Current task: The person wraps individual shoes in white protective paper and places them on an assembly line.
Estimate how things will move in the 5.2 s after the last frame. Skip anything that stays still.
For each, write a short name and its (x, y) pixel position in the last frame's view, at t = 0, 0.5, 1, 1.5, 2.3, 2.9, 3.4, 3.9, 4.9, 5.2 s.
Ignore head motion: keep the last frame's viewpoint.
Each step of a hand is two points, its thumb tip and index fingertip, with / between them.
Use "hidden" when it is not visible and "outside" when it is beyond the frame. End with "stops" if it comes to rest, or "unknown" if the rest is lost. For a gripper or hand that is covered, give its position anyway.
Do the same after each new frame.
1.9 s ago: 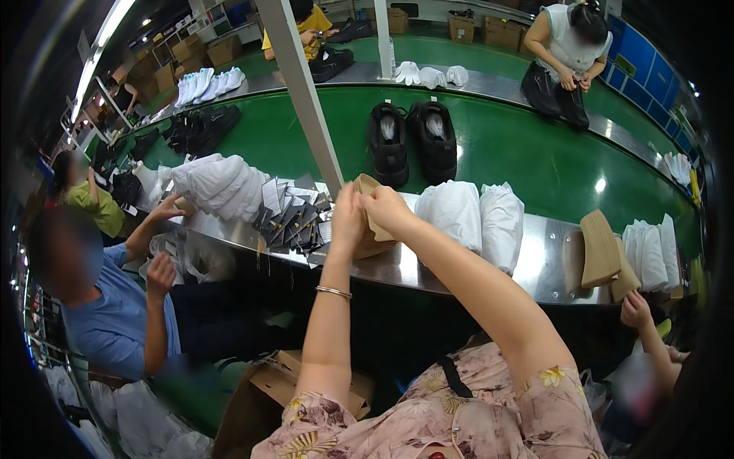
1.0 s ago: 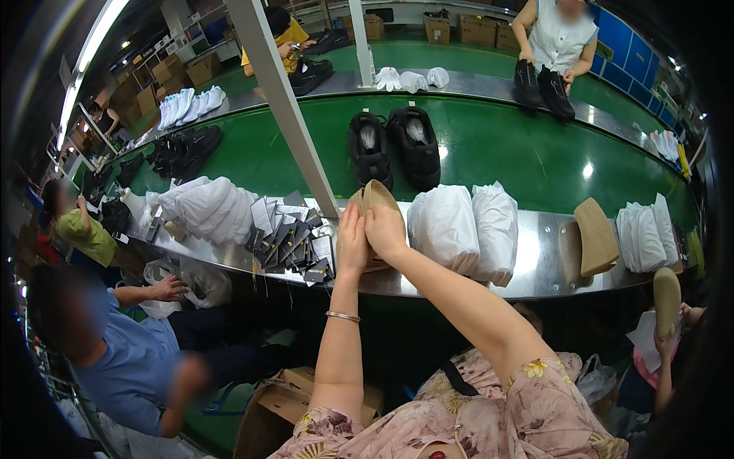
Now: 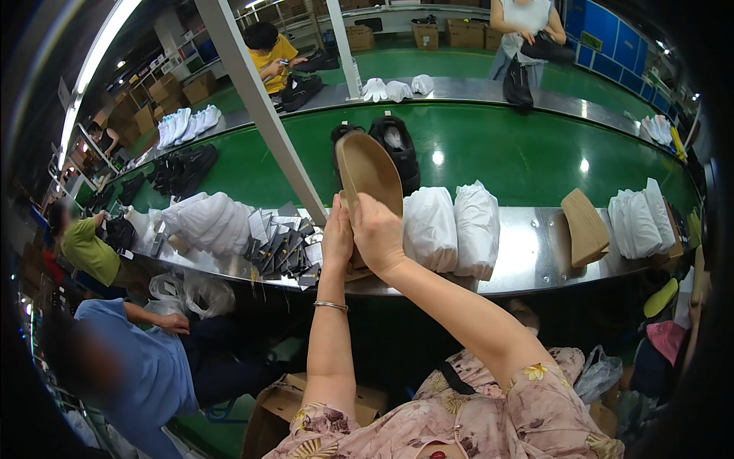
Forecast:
tan cardboard shoe insert: (369, 178) (536, 237) (574, 329) (569, 335) (573, 344) (565, 360) (559, 356) hidden hidden hidden
white wrapping paper sheet: hidden hidden (605, 411) (567, 423) (565, 422) (597, 402) (582, 391) (581, 381) (593, 367) (585, 365)
left hand: (348, 209)/(341, 196) (375, 219)/(369, 205) (563, 305)/(567, 311) (568, 315)/(570, 319) (570, 329)/(569, 334) (556, 354)/(558, 358) (549, 366)/(552, 356) (558, 363)/(555, 358) (570, 346)/(571, 337) (568, 345)/(568, 335)
right hand: (358, 204)/(360, 202) (574, 231)/(560, 228) (596, 367)/(591, 359) (554, 413)/(553, 411) (549, 421)/(546, 424) (549, 410)/(555, 400) (531, 416)/(531, 408) (538, 405)/(542, 391) (565, 354)/(593, 332) (573, 354)/(583, 333)

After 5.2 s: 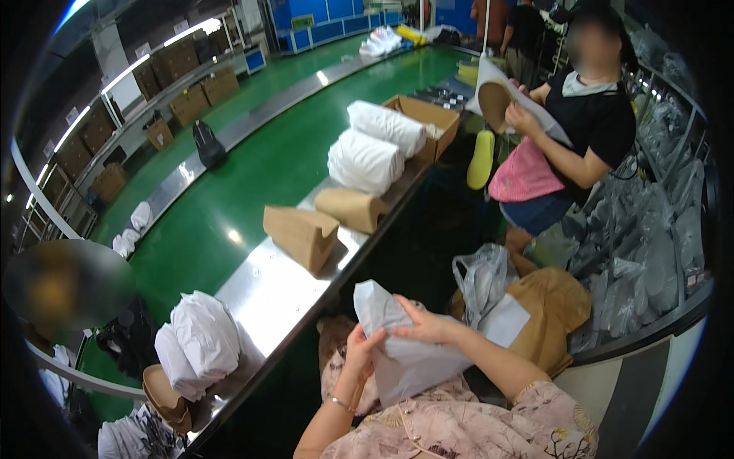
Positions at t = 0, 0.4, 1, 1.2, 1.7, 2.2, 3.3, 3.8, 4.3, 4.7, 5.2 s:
white wrapping paper sheet: (404, 342) (404, 331) (390, 310) (385, 315) (381, 314) (367, 296) (342, 290) (346, 297) (260, 329) (195, 407) (173, 358)
left hand: (383, 330)/(380, 318) (391, 328)/(369, 305) (367, 322)/(381, 309) (348, 311)/(375, 302) (352, 317)/(379, 306) (351, 301)/(373, 291) (337, 310)/(375, 284) (363, 339)/(364, 305) (294, 385)/(289, 332) (152, 410)/(151, 391) (149, 321)/(159, 322)
right hand: (393, 334)/(396, 299) (406, 334)/(409, 296) (420, 289)/(399, 286) (407, 288)/(387, 291) (393, 280)/(388, 278) (406, 340)/(411, 296) (426, 286)/(393, 287) (396, 290)/(374, 293) (313, 396)/(316, 327) (247, 433)/(209, 393) (188, 396)/(175, 353)

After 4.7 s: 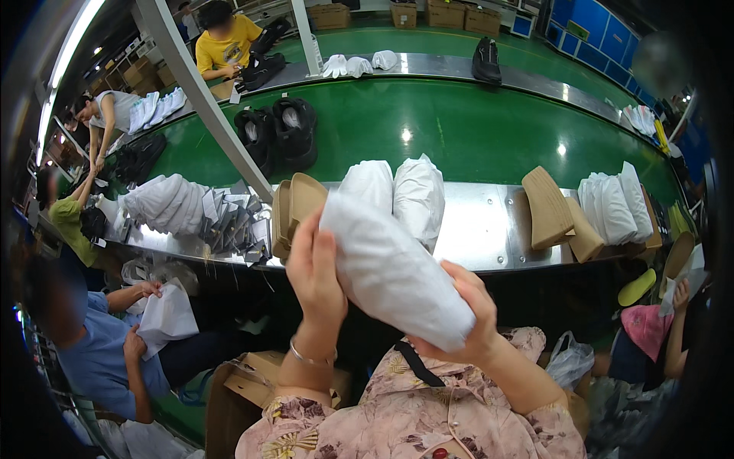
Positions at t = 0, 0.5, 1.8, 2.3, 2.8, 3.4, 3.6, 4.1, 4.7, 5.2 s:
white wrapping paper sheet: (393, 270) (364, 194) stops
tan cardboard shoe insert: (306, 200) (306, 200) (306, 200) (300, 174) (475, 264) (522, 353) (523, 358) (530, 367) (539, 338) (533, 328)
white wrapping paper sheet: (550, 405) (550, 405) (550, 405) (550, 405) (550, 405) (535, 410) (528, 408) (540, 409) (555, 386) (541, 384)
left hand: (324, 229)/(332, 206) (363, 143)/(369, 152) (268, 190)/(262, 179) (285, 217)/(281, 203) (441, 267)/(455, 242) (522, 332)/(523, 337) (525, 338)/(525, 341) (534, 350)/(533, 352) (513, 357)/(518, 353) (506, 347)/(514, 348)
right hand: (411, 332)/(462, 279) (350, 240)/(394, 197) (325, 223)/(336, 193) (291, 195)/(295, 177) (510, 307)/(496, 286) (530, 398)/(529, 398) (504, 398)/(502, 399) (523, 403)/(521, 400) (533, 376)/(541, 367) (509, 379)/(521, 358)

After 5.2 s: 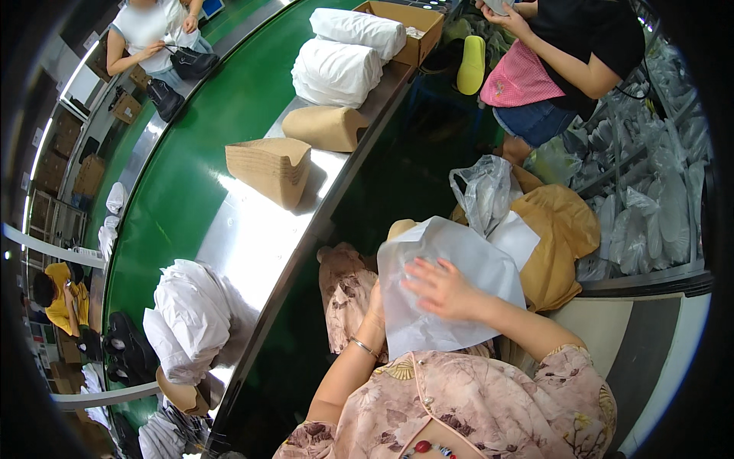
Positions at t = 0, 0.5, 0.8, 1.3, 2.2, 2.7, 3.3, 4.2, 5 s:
tan cardboard shoe insert: (400, 232) (408, 232) (417, 220) (430, 219) (447, 218) (513, 256) (450, 175) hidden hidden
white wrapping paper sheet: (447, 287) (438, 286) (432, 260) (442, 262) (453, 264) (505, 286) (455, 261) (454, 292) (444, 286)
pair of black shoes: (130, 348) (130, 348) (130, 348) (123, 372) (129, 310) (157, 117) (173, 79) stops
left hand: (395, 274)/(406, 264) (418, 273)/(421, 257) (413, 286)/(412, 257) (104, 335)/(105, 344) (122, 312)/(120, 317) (126, 95)/(123, 101) (367, 150)/(353, 122) (420, 264)/(409, 233) (412, 272)/(404, 270)
right hand: (422, 304)/(409, 279) (414, 264)/(413, 230) (441, 241)/(443, 201) (390, 186)/(401, 171) (461, 220)/(462, 222) (531, 256)/(526, 251) (434, 223)/(460, 171) (417, 266)/(431, 232) (415, 282)/(436, 245)

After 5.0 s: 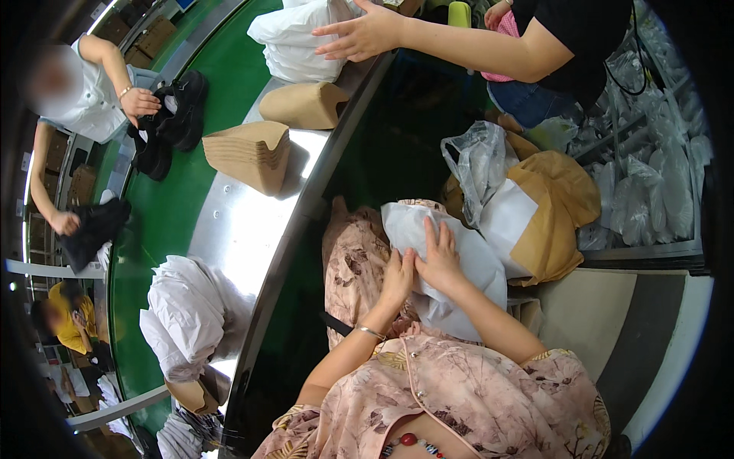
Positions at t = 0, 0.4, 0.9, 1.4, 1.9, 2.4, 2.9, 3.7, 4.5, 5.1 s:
white wrapping paper sheet: (442, 264) (416, 253) (395, 250) (395, 242) (397, 213) (382, 203) (372, 210) (339, 199) (305, 192) (316, 198)
left hand: (407, 249)/(400, 246) (402, 232)/(394, 221) (345, 223)/(389, 206) (364, 232)/(390, 212) (362, 190)/(389, 184) (334, 191)/(361, 174) (319, 195)/(346, 172) (310, 203)/(323, 175) (291, 198)/(314, 168) (286, 205)/(319, 169)
right hand: (412, 258)/(431, 219) (424, 225)/(425, 203) (421, 187)/(396, 197) (397, 176)/(396, 178) (427, 292)/(399, 269) (470, 237)/(496, 179) (488, 262)/(494, 239) (433, 253)/(431, 153) (366, 233)/(390, 158) (368, 228)/(370, 196)

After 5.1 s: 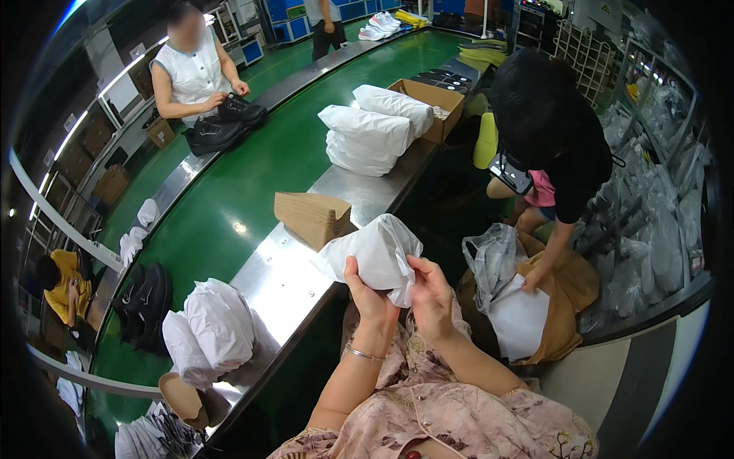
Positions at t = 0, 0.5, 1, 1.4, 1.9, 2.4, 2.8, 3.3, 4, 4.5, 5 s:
white wrapping paper sheet: (373, 257) (356, 260) (340, 256) (352, 261) (351, 260) (333, 262) (345, 265) (365, 265) (375, 261) (370, 256) (395, 244)
left hand: (349, 258)/(375, 238) (337, 262)/(356, 238) (333, 267)/(347, 242) (333, 269)/(367, 241) (333, 274)/(367, 242) (336, 285)/(352, 243) (340, 288)/(357, 243) (361, 293)/(387, 246) (366, 281)/(395, 239) (373, 267)/(384, 246) (348, 270)/(319, 252)
right hand: (409, 283)/(413, 261) (400, 270)/(393, 252) (409, 268)/(398, 257) (404, 277)/(403, 265) (400, 287)/(400, 270) (416, 278)/(400, 272) (414, 279)/(398, 269) (432, 295)/(413, 275) (439, 288)/(411, 264) (403, 300)/(444, 231) (412, 291)/(453, 253)

